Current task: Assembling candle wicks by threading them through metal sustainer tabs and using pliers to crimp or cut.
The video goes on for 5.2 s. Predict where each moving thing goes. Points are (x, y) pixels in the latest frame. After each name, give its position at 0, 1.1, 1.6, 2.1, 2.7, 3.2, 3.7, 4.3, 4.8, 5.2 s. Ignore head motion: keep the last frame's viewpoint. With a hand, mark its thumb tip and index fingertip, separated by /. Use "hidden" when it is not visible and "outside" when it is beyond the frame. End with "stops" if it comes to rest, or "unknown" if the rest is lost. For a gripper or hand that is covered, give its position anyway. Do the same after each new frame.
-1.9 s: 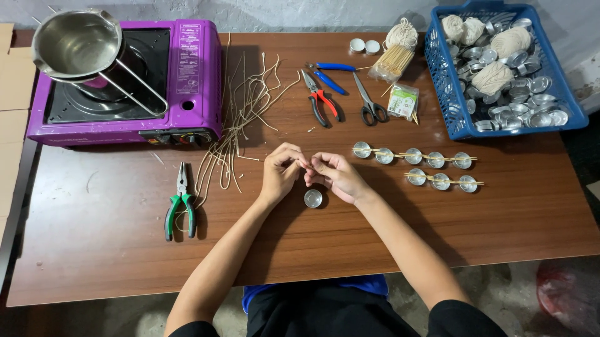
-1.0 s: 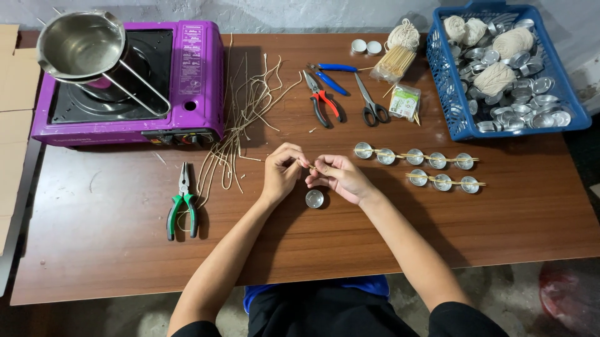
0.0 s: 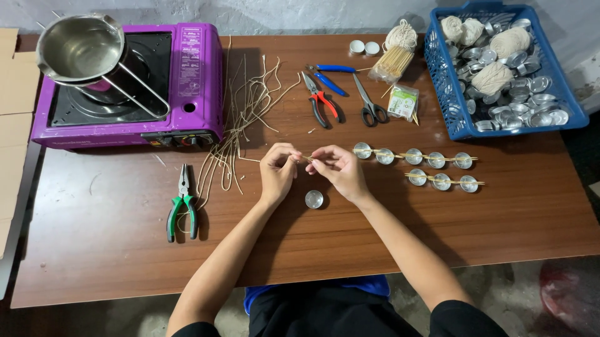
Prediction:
wooden sticks clamping a wick: (307, 158) (308, 158) (308, 164) (308, 165) (307, 163) (314, 156) (316, 172) (315, 194) (315, 197) (315, 198)
left hand: (298, 152)/(300, 154) (302, 154)/(303, 159) (307, 159)/(306, 166) (305, 157)/(304, 165) (299, 152)/(302, 161) (308, 160)/(306, 155) (302, 181)/(306, 175) (307, 198)/(310, 193) (307, 201)/(307, 195) (308, 204)/(307, 197)
right hand: (312, 163)/(311, 154) (308, 162)/(308, 157) (304, 167)/(302, 161) (307, 166)/(305, 163) (308, 170)/(305, 156) (319, 158)/(317, 154) (324, 173)/(322, 170) (324, 195)/(321, 193) (325, 195)/(322, 196) (326, 197)/(324, 197)

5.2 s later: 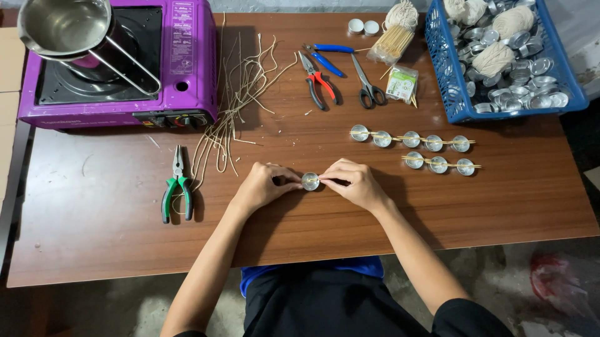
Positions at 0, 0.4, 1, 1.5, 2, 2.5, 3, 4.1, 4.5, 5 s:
aluminum tealight cup: (310, 182) (310, 182) (310, 182) (310, 182) (340, 172) (385, 162) stops
wooden sticks clamping a wick: (310, 181) (310, 181) (312, 180) (311, 180) (338, 172) (382, 162) stops
left hand: (303, 187)/(303, 180) (304, 188)/(302, 180) (304, 189)/(303, 178) (298, 194)/(297, 168) (299, 195)/(300, 170) (303, 191)/(305, 172) (302, 190)/(305, 174) (327, 157)/(323, 154) (327, 152)/(324, 151) (321, 143)/(320, 145)
right hand: (322, 180)/(319, 179) (322, 180)/(320, 179) (323, 181)/(321, 178) (313, 194)/(310, 166) (338, 182)/(337, 163) (380, 173)/(383, 154) (383, 172)/(386, 152) (521, 81)/(528, 67) (516, 84)/(523, 88) (542, 72)/(545, 74)

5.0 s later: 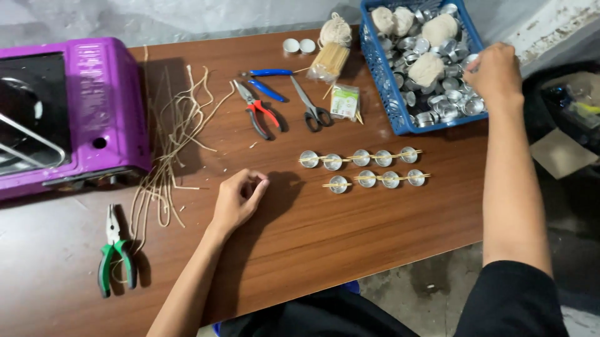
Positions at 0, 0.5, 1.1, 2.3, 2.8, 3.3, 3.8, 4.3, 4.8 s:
aluminum tealight cup: (472, 63) (438, 48) (259, 213) stops
blue-handled wire cutters: (263, 80) (263, 80) (263, 80) (256, 82) (247, 159) (236, 171) (229, 170) (228, 166) (233, 160)
left hand: (265, 182)/(265, 184) (245, 186)/(240, 187) (208, 157)/(198, 148) (203, 158)/(201, 156) (204, 158)/(201, 155) (207, 158)/(205, 153) (207, 157)/(205, 153) (207, 158)/(205, 154) (201, 154)/(199, 152)
right hand: (470, 72)/(472, 74) (426, 53)/(453, 29) (259, 233)/(253, 198) (258, 95)/(268, 67) (246, 142)/(245, 160) (234, 161)/(241, 177) (229, 164)/(243, 184) (232, 164)/(246, 181) (236, 153)/(243, 170)

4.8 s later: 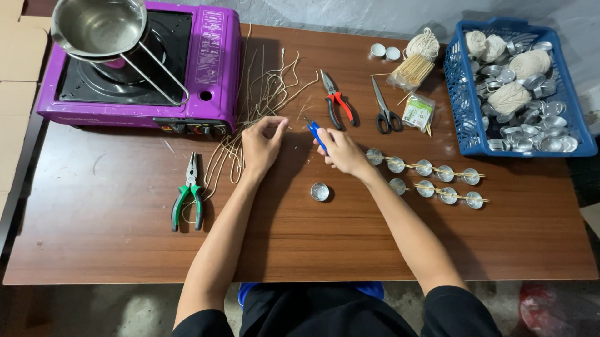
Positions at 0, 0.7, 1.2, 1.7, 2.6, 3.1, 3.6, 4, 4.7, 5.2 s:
blue-handled wire cutters: (316, 134) (359, 101) (342, 70) (335, 65) (342, 71) stops
thin wire piece: (288, 119) (281, 115) (284, 115) (284, 117) (287, 118) (286, 118) (326, 144) (324, 142) (330, 146) (337, 139)
pair of wooden sticks: (428, 129) (428, 129) (428, 129) (428, 129) (435, 129) (444, 132) (342, 145) (336, 148) (340, 152) (342, 150)
left hand: (288, 122)/(287, 119) (280, 117)/(278, 115) (284, 118)/(282, 116) (283, 118)/(281, 118) (283, 117)/(283, 116) (284, 118)/(283, 118) (328, 147)/(327, 143) (326, 145)/(325, 141) (327, 148)/(327, 143) (322, 148)/(324, 144)
right hand: (318, 130)/(317, 147) (366, 96)/(348, 98) (334, 79)/(355, 66) (330, 72)/(347, 60) (429, 133)/(430, 132) (444, 146)/(442, 149) (350, 157)/(349, 152) (341, 164)/(341, 159) (342, 161)/(339, 155) (336, 155)/(350, 155)

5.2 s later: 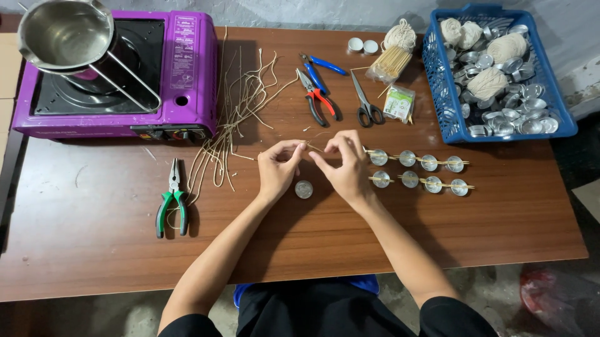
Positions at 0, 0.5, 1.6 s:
thin wire piece: (316, 137) (312, 147) (314, 165)
left hand: (301, 147)/(303, 143) (310, 149)/(311, 144) (311, 155)/(315, 158)
right hand: (314, 153)/(328, 152) (315, 148)/(316, 149) (319, 162)/(317, 152)

